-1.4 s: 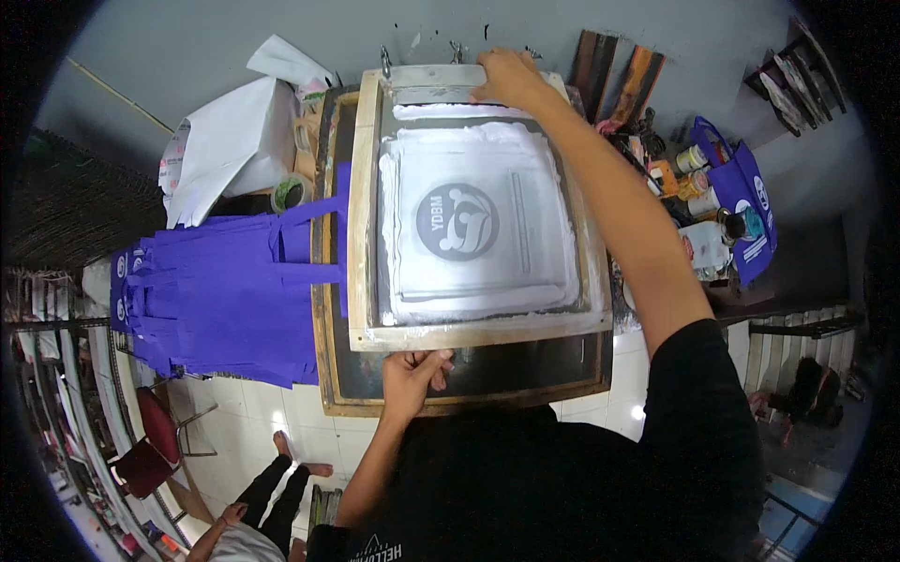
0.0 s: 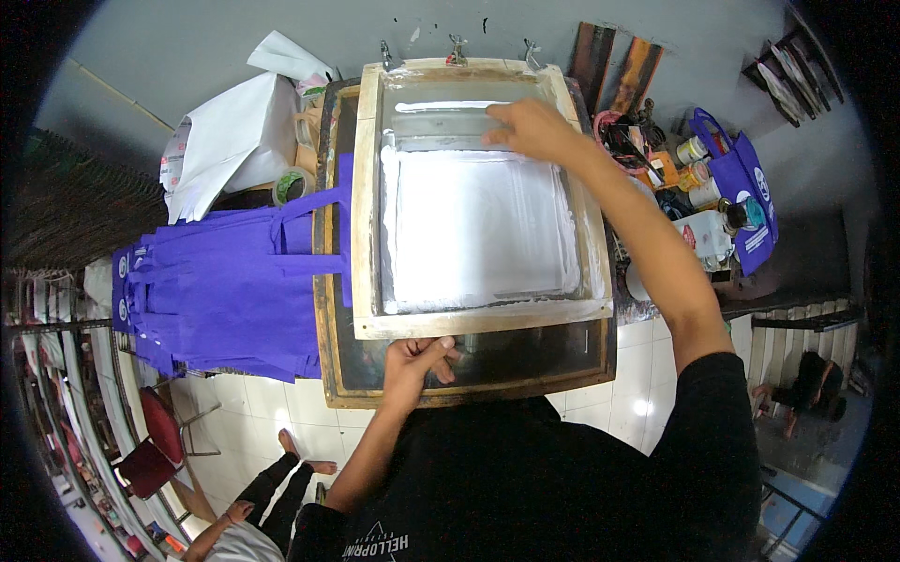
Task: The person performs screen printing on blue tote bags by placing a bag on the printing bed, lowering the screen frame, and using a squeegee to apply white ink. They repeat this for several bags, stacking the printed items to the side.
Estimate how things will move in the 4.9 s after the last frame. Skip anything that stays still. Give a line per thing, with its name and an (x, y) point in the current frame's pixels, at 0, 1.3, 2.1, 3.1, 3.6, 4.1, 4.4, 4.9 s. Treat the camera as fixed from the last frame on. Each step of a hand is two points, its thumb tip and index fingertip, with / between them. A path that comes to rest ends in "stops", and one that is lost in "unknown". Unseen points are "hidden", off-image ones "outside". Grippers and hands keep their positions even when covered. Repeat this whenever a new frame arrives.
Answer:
wooden screen printing frame: (478, 204) (476, 215) (480, 207) (483, 27) (483, 18) (484, 10) (484, 6) (492, 18)
metal squeegee: (453, 129) (461, 172) (470, 297) hidden hidden hidden hidden hidden
blue tote bag: (346, 232) (346, 232) (346, 232) (303, 240) (173, 295) (137, 394) stops
blue tote bag: (236, 288) (236, 288) (236, 288) (236, 288) (236, 288) (263, 288) (248, 281) (415, 259)
left hand: (447, 339)/(451, 348) (430, 177)/(420, 165) (419, 334)/(380, 279) (200, 283)/(198, 258) (178, 369)/(163, 351) (303, 341)/(305, 321) (301, 317)/(313, 295) (522, 243)/(506, 198)
right hand: (487, 138)/(498, 125) (479, 188)/(512, 172) (512, 305)/(524, 290) outside unknown

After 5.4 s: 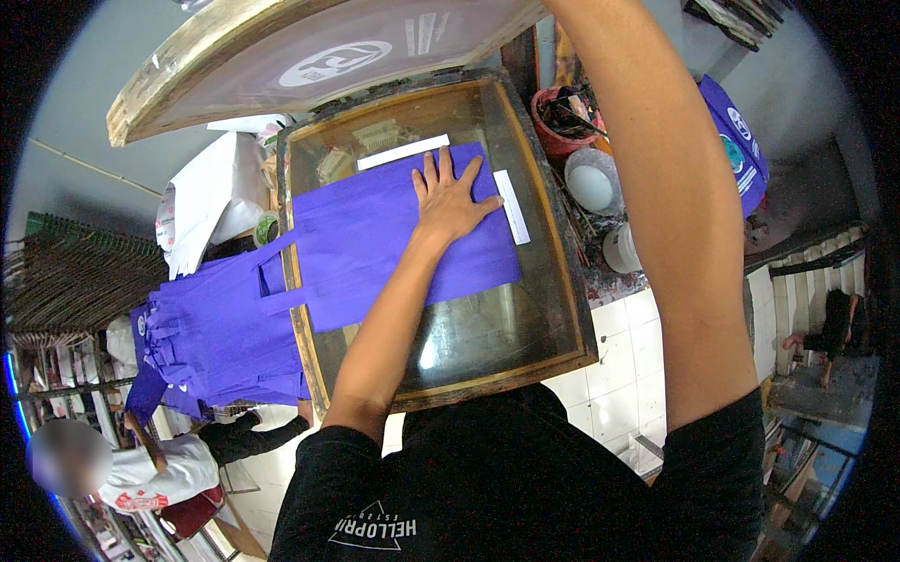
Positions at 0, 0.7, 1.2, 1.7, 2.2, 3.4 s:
wooden screen printing frame: (345, 49) (343, 72) (416, 213) stops
metal squeegee: hidden hidden (397, 286) (393, 229) (382, 126) (411, 285)
blue tote bag: (394, 236) (389, 237) (302, 259) stops
left hand: (501, 202)/(476, 157) (490, 178)/(457, 135) (412, 334)/(424, 346) (419, 340)/(427, 360) (399, 347)/(425, 339) (377, 295)/(374, 285)
right hand: outside outside (438, 288)/(470, 269) (423, 230)/(450, 211) (402, 134)/(430, 111) (436, 286)/(465, 263)

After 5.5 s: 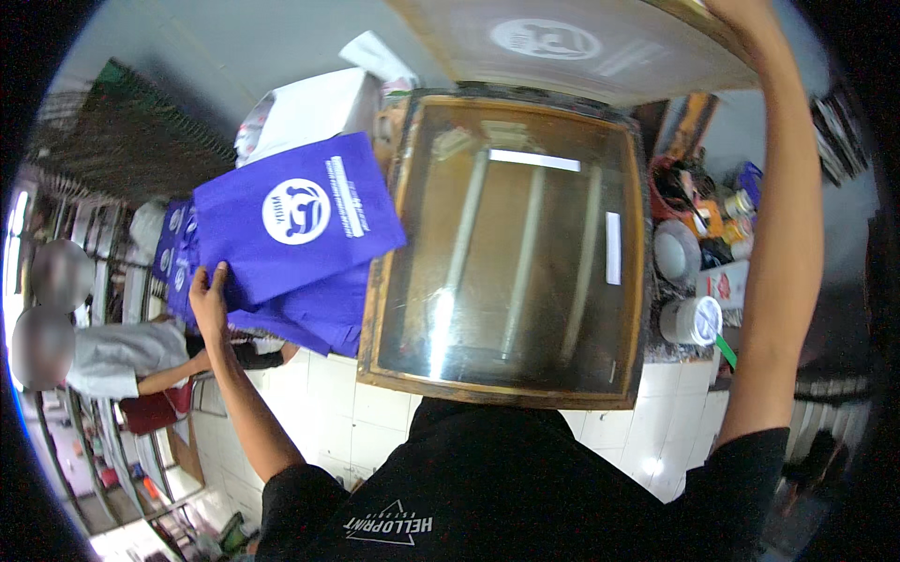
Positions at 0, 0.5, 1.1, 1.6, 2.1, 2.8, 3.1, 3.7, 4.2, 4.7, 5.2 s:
wooden screen printing frame: (570, 39) (569, 43) (568, 47) (521, 37) (515, 36) (534, 139) (533, 219) stops
metal squeegee: hidden hidden hidden hidden hidden (566, 61) (521, 270) (518, 185) (522, 139) (520, 171) (510, 271)
blue tote bag: (295, 218) (183, 300) (183, 300) (183, 300) hidden hidden hidden hidden hidden hidden hidden
blue tote bag: (321, 306) (331, 260) (432, 257) (479, 242) (487, 235) (413, 218) stops
left hand: (222, 262)/(221, 272) (349, 326)/(351, 286) (527, 343)/(532, 296) (584, 242)/(572, 193) (599, 235)/(581, 186) (550, 216)/(555, 182) (496, 327)/(505, 343) (493, 346)/(498, 348) (493, 338)/(506, 350) (490, 170)/(485, 158) (474, 271)/(471, 263)

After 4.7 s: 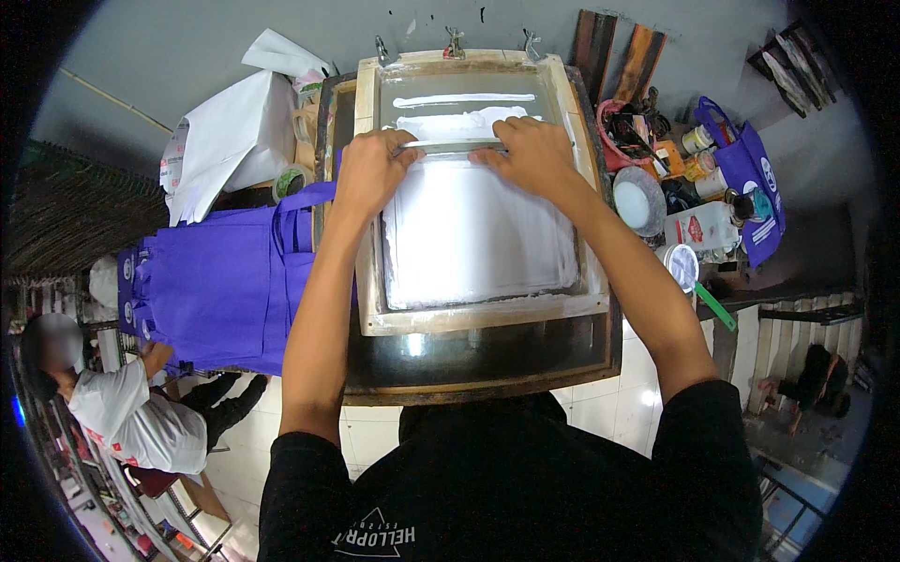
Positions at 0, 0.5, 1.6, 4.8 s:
wooden screen printing frame: (478, 197) (478, 197) (458, 125) (429, 5)
metal squeegee: (453, 146) (460, 261) (475, 28) hidden
blue tote bag: (339, 162) (339, 162) (466, 214) hidden
blue tote bag: (225, 288) (225, 288) (225, 288) (432, 215)
left hand: (418, 152)/(410, 140) (420, 270)/(416, 261) (390, 278)/(379, 251) (554, 199)/(527, 145)
right hand: (474, 159)/(503, 139) (490, 269)/(518, 248) (588, 72)/(626, 76) unknown

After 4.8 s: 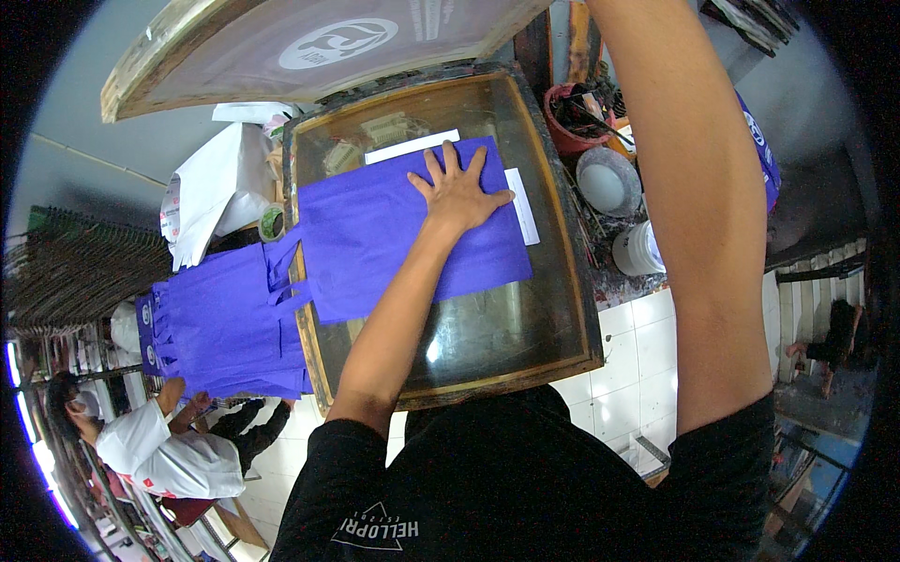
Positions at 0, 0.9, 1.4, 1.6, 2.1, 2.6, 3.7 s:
wooden screen printing frame: (345, 42) (430, 199) (433, 203) (433, 206) (433, 206) stops
metal squeegee: hidden (407, 262) (413, 280) (399, 191) (391, 121) (397, 164) (417, 292)
blue tote bag: (401, 232) (301, 253) stops
left hand: (512, 196)/(479, 148) (420, 334)/(432, 342) (433, 338)/(439, 352) (434, 341)/(440, 354) (414, 348)/(440, 341) (366, 176)/(359, 167) (379, 342)/(303, 307)
right hand: outside (448, 270)/(478, 253) (442, 280)/(468, 259) (422, 198)/(442, 172) (406, 136)/(435, 110) (417, 171)/(447, 148) (471, 304)/(477, 286)

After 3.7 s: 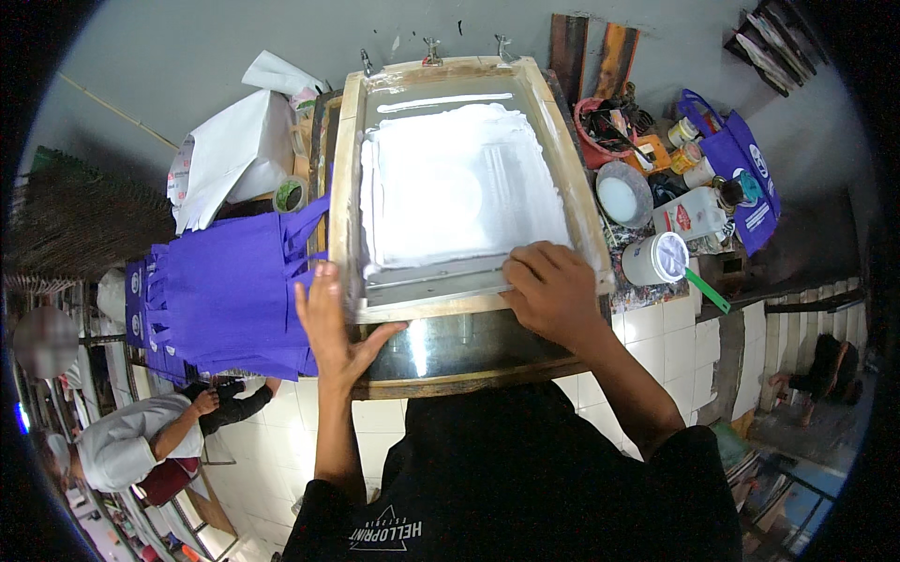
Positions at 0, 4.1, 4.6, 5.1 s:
wooden screen printing frame: (461, 190) (414, 7) (420, 7) (427, 6)
blue tote bag: (228, 295) (403, 255) (423, 221) (421, 217)
left hand: (398, 325)/(332, 277) (503, 228)/(484, 185) (535, 199)/(511, 152) (539, 193)/(506, 145)
right hand: (502, 290)/(512, 273) outside unknown

